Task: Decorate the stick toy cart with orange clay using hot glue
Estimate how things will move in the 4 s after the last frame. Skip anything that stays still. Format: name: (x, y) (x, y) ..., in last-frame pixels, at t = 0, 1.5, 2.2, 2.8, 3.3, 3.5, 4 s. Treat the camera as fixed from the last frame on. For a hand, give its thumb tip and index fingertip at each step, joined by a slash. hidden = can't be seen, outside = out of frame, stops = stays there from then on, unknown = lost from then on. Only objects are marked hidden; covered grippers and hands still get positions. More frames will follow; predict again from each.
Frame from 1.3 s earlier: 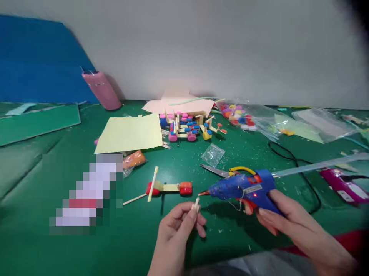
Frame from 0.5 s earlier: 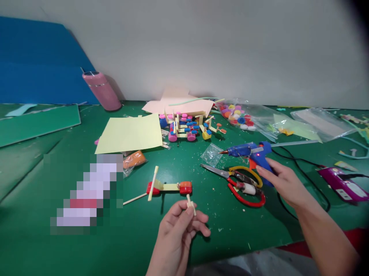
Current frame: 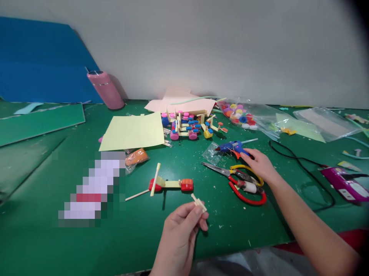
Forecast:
small wooden stick seat piece: (199, 204) (195, 179) (190, 183) stops
left hand: (204, 205)/(205, 206) (183, 203)/(178, 185) (184, 199)/(180, 181) stops
right hand: (241, 154)/(240, 152) (199, 184)/(195, 178) (195, 187)/(189, 181) stops

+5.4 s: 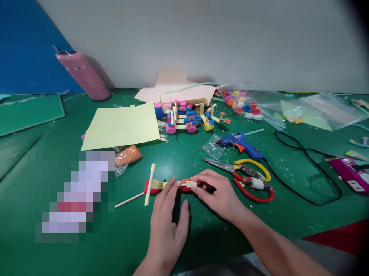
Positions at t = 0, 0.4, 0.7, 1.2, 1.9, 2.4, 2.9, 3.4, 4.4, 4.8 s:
right hand: (194, 187)/(188, 182) (194, 188)/(187, 182) (194, 188)/(188, 182) (194, 188)/(188, 181) (195, 190)/(190, 175) (195, 189)/(190, 182) stops

